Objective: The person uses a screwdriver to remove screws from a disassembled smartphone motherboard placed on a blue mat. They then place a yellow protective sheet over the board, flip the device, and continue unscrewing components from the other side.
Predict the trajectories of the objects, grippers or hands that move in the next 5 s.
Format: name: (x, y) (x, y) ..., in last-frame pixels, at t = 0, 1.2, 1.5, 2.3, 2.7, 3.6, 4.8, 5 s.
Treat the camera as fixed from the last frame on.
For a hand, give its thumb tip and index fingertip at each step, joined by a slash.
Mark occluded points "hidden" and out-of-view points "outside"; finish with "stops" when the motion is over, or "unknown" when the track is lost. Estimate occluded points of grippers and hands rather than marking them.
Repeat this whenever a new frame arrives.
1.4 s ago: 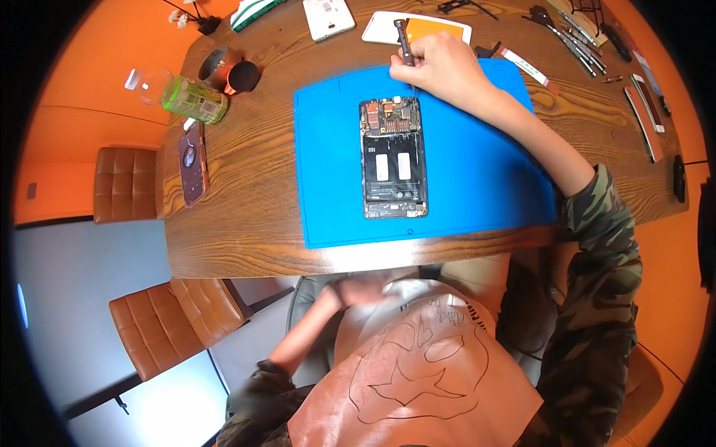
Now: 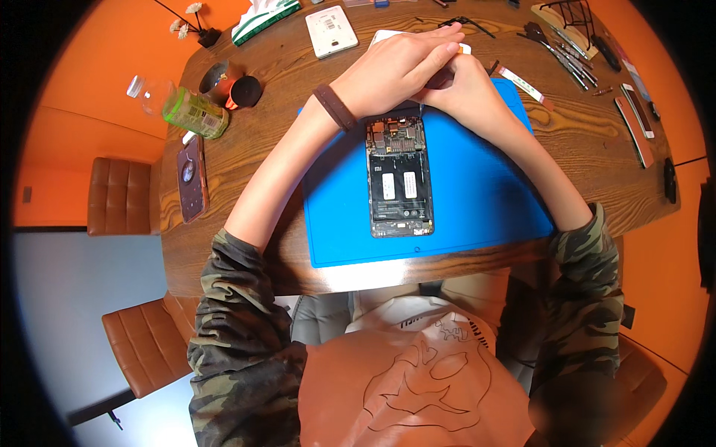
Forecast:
metal precision screwdriver: hidden (425, 107) (423, 106) (423, 99) (424, 88) (436, 60) (451, 102) (450, 102)
left hand: (449, 52)/(453, 45) (460, 54)/(461, 46) (461, 54)/(460, 65) (456, 44)/(449, 59) (450, 45)/(439, 60) (428, 26)/(426, 36) (450, 51)/(414, 62) (451, 49)/(411, 62)
right hand: (417, 88)/(412, 73) (418, 90)/(414, 74) (411, 97)/(405, 81) (424, 88)/(421, 73) (423, 86)/(433, 81) (423, 60)/(417, 74) (430, 117)/(430, 124) (431, 118)/(429, 126)

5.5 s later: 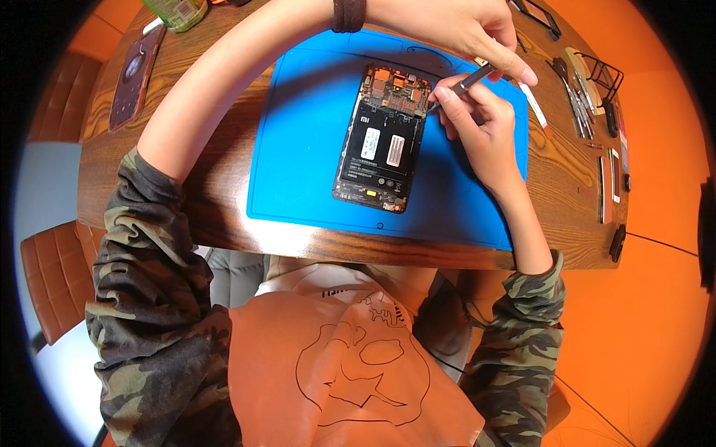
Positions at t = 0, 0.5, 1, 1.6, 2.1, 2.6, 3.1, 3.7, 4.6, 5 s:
metal precision screwdriver: (467, 83) (472, 85) (464, 80) (463, 68) (461, 74) (452, 75) (455, 82) (477, 49) stops
left hand: (525, 85)/(461, 68) (531, 98)/(489, 96) (508, 83)/(473, 81) (512, 72)/(473, 70) (506, 63)/(470, 60) (508, 69)/(467, 73) (498, 85)/(485, 90) (355, 69)/(373, 42) (346, 77)/(383, 43) (350, 78)/(383, 43)
right hand: (437, 96)/(436, 101) (450, 93)/(450, 82) (445, 79)/(450, 71) (428, 83)/(449, 68) (435, 90)/(440, 68) (426, 109)/(444, 89) (421, 96)/(439, 102) (453, 41)/(442, 46) (454, 48)/(449, 56) (459, 45)/(452, 53)

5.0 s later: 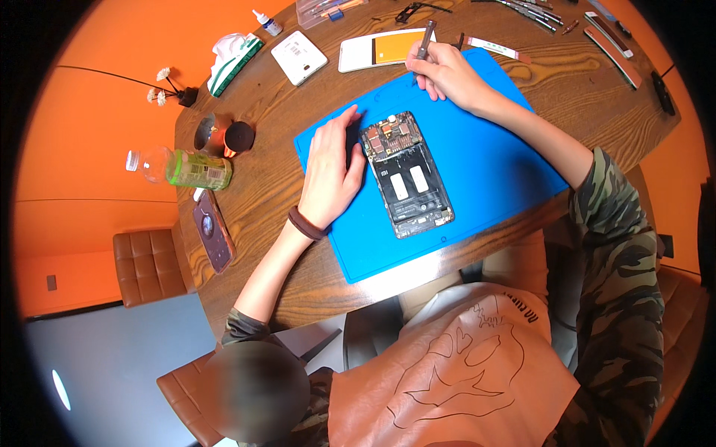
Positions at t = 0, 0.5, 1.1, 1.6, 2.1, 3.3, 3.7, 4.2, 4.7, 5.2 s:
metal precision screwdriver: (422, 51) (420, 52) (439, 64) (448, 100) (454, 99) (457, 115) (458, 114) (452, 112) (449, 113) (447, 117)
right hand: (403, 61)/(407, 69) (400, 62)/(403, 68) (419, 70)/(420, 84) (430, 115)/(431, 127) (441, 106)/(437, 120) (445, 132)/(446, 141) (446, 128)/(447, 140) (441, 126)/(442, 138) (435, 129)/(436, 136) (434, 137)/(435, 141)

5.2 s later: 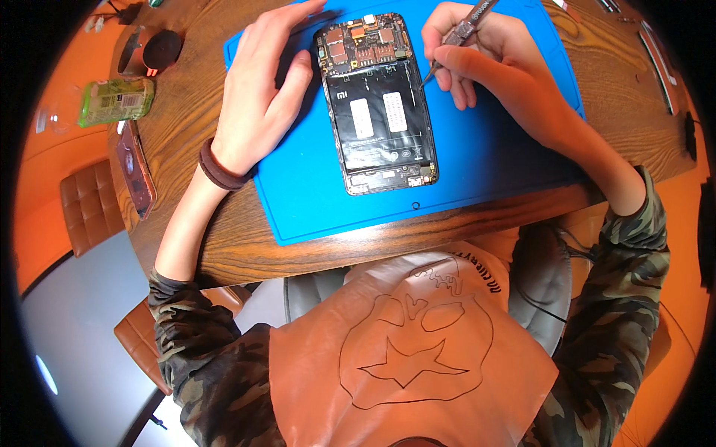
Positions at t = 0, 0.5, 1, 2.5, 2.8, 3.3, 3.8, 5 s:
metal precision screwdriver: (460, 35) (423, 45) (408, 42) (388, 29) (400, 46) (380, 23) (392, 31) outside
left hand: (296, 55)/(314, 7) outside outside/(397, 6) outside/(354, 1) outside/(377, 12) outside outside/(376, 7) outside
right hand: (433, 57)/(431, 63) (406, 69)/(420, 75) (420, 82)/(399, 62) (400, 83)/(390, 57) (398, 85)/(370, 64) (392, 48)/(378, 19) (399, 62)/(373, 16) outside

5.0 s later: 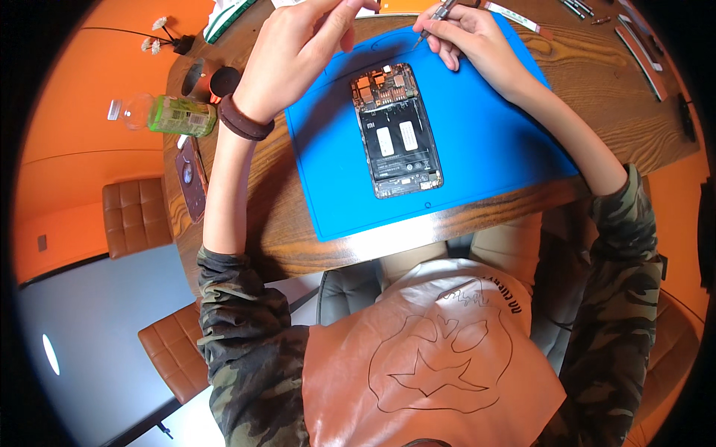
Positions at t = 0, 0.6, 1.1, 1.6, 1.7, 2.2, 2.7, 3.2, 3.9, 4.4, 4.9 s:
metal precision screwdriver: (440, 15) (418, 16) (426, 13) (423, 16) (422, 17) (419, 20) (416, 20) (435, 84) (426, 95) stops
left hand: (352, 5)/(367, 7) (366, 26)/(363, 34) (370, 29)/(364, 34) (370, 30)/(368, 37) (369, 29)/(365, 37) (371, 30)/(365, 37) (370, 28)/(365, 36) (369, 28)/(391, 31) (407, 62)/(424, 53) stops
right hand: (420, 27)/(421, 42) (405, 25)/(405, 37) (414, 17)/(411, 31) (413, 19)/(411, 32) (413, 18)/(410, 32) (411, 19)/(410, 33) (414, 11)/(413, 26) (415, 103)/(420, 120) (416, 116)/(408, 113) (417, 117)/(416, 121) (416, 114)/(419, 121)

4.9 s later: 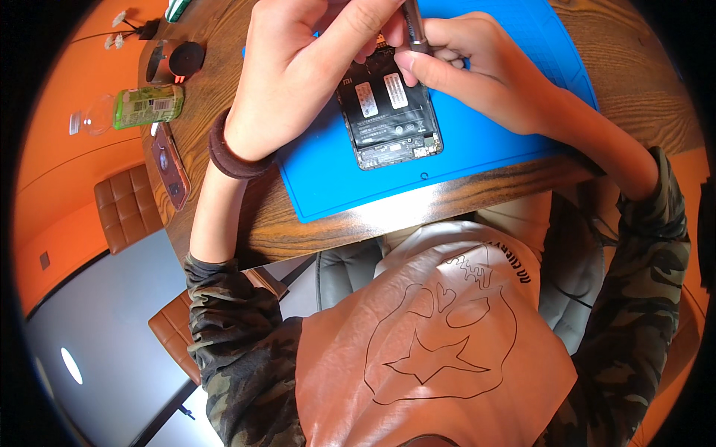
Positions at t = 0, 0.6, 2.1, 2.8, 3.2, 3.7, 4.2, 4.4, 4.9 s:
right hand: (407, 65)/(412, 73) (398, 70)/(409, 72) (401, 77)/(425, 80) (404, 81)/(437, 87) (402, 80)/(428, 88) (405, 81)/(438, 88) (409, 78)/(441, 83) (405, 79)/(438, 85) (386, 94)/(391, 60)

